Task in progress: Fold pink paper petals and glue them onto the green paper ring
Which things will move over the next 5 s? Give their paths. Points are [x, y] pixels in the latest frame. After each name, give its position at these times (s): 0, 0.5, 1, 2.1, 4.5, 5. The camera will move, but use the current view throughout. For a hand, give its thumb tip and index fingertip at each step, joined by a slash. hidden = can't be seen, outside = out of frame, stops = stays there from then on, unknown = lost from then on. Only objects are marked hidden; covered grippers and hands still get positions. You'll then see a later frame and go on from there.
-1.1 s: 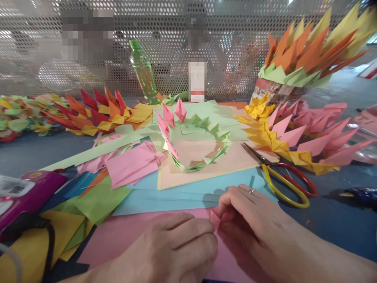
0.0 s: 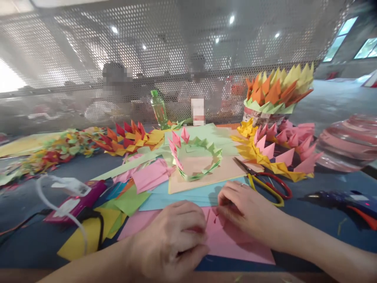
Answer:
folded pink paper petal: [213, 215] [213, 208] [223, 197] [215, 185] [167, 154] [181, 167]
dark blue hot glue gun: [350, 204] [350, 204] [350, 204] [350, 204] [256, 143] [239, 159]
left hand: [207, 242]/[205, 253] [211, 225]/[209, 219] [221, 203]/[217, 209] [216, 179]/[217, 198] [166, 146]/[168, 155] [180, 157]/[178, 167]
right hand: [218, 205]/[225, 212] [220, 199]/[221, 194] [223, 191]/[223, 180] [219, 199]/[230, 209] [255, 165]/[248, 165] [224, 180]/[225, 180]

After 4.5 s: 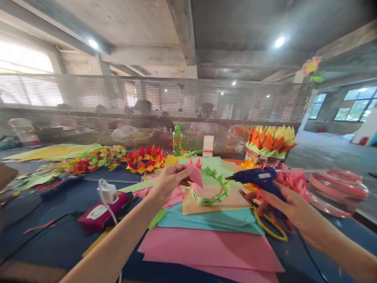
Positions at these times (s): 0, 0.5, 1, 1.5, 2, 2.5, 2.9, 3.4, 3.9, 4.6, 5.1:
folded pink paper petal: [195, 175] [201, 187] [202, 191] [203, 193] [203, 193] [203, 192] [202, 191] [200, 187] stops
dark blue hot glue gun: [259, 178] [243, 191] [240, 200] [239, 201] stops
left hand: [195, 169]/[195, 176] [202, 179]/[200, 187] [203, 185]/[201, 190] [205, 187]/[203, 193] [205, 188]/[203, 193] [205, 188]/[202, 193] [205, 186]/[203, 192] [203, 183]/[201, 188] stops
right hand: [259, 189]/[254, 192] [237, 202]/[235, 205] [234, 208]/[235, 212] [235, 209]/[233, 206] [235, 209]/[238, 217] [235, 210]/[238, 217] [234, 210]/[240, 219] [235, 209]/[235, 212] [234, 209]/[236, 212] [234, 211]/[237, 217] [235, 210]/[234, 213]

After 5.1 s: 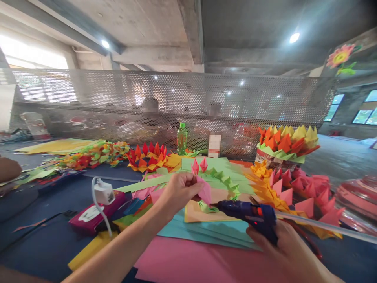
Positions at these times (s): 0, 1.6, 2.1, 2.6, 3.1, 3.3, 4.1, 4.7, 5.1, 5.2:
folded pink paper petal: [204, 191] [206, 188] [202, 185] [204, 184] [211, 192] [222, 216] [232, 234] [235, 247] stops
green paper ring with pink petals: [216, 188] [216, 188] [216, 188] [216, 190] [213, 212] [215, 220] [231, 219] [225, 223] [221, 222] [221, 222]
dark blue hot glue gun: [250, 213] hidden hidden outside stops
left hand: [207, 185]/[205, 190] [209, 182]/[206, 188] [204, 179]/[201, 184] [204, 179]/[201, 185] [211, 187]/[210, 191] [224, 210]/[222, 221] [222, 224]/[228, 234] [226, 241]/[228, 250] [226, 251]/[228, 259] [225, 249]/[228, 259]

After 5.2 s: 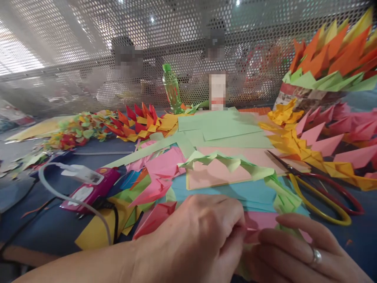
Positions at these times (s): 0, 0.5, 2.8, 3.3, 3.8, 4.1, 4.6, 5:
folded pink paper petal: [252, 231] [244, 230] [254, 241] [246, 243] [246, 236] [246, 234] [251, 240] [256, 243]
green paper ring with pink petals: [226, 200] [220, 200] hidden [215, 204] [223, 202] [222, 200] stops
left hand: [234, 231]/[238, 246] [228, 215]/[233, 227] [231, 237]/[237, 251] [238, 241]/[237, 254] [254, 245]/[241, 256] [263, 247]/[241, 258] [275, 255]/[254, 259] [300, 265]/[268, 247]

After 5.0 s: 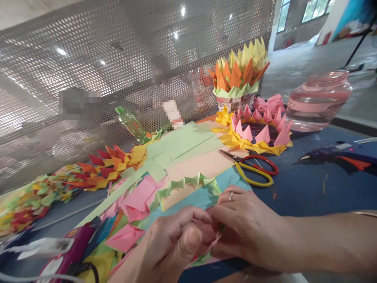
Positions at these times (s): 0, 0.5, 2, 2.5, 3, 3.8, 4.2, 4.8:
folded pink paper petal: [207, 230] [212, 229] [195, 233] [192, 233] [194, 238] [194, 238] [194, 242] [187, 245]
green paper ring with pink petals: [181, 208] [183, 217] [164, 233] [164, 234] [163, 236] [164, 234] [168, 235] [165, 236]
left hand: [204, 229]/[214, 228] [203, 280]/[199, 206] [186, 247]/[192, 250] [183, 246]/[193, 219] [184, 247]/[197, 211] [178, 253]/[195, 213] outside/[143, 249] outside
right hand: [214, 243]/[219, 235] [214, 244]/[227, 243] [196, 239]/[210, 237] [197, 235]/[205, 237] [194, 243]/[204, 244] [199, 248]/[205, 239] [192, 267]/[197, 249] [188, 252]/[190, 258]

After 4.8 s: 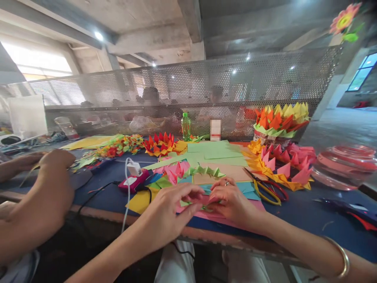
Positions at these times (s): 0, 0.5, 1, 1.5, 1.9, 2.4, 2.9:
green paper ring with pink petals: [200, 189] [199, 189] [204, 182] [213, 161] stops
left hand: [199, 202]/[204, 197] [179, 164]/[173, 158] [184, 161]/[182, 159] [191, 150]/[189, 147] [180, 173]/[179, 168] [178, 171]/[177, 167] [177, 170]/[175, 167]
right hand: [207, 205]/[208, 208] [219, 205]/[216, 201] [217, 200]/[216, 200] [210, 173]/[210, 167] [208, 175]/[208, 169] [226, 175]/[223, 172] [230, 177]/[227, 174]

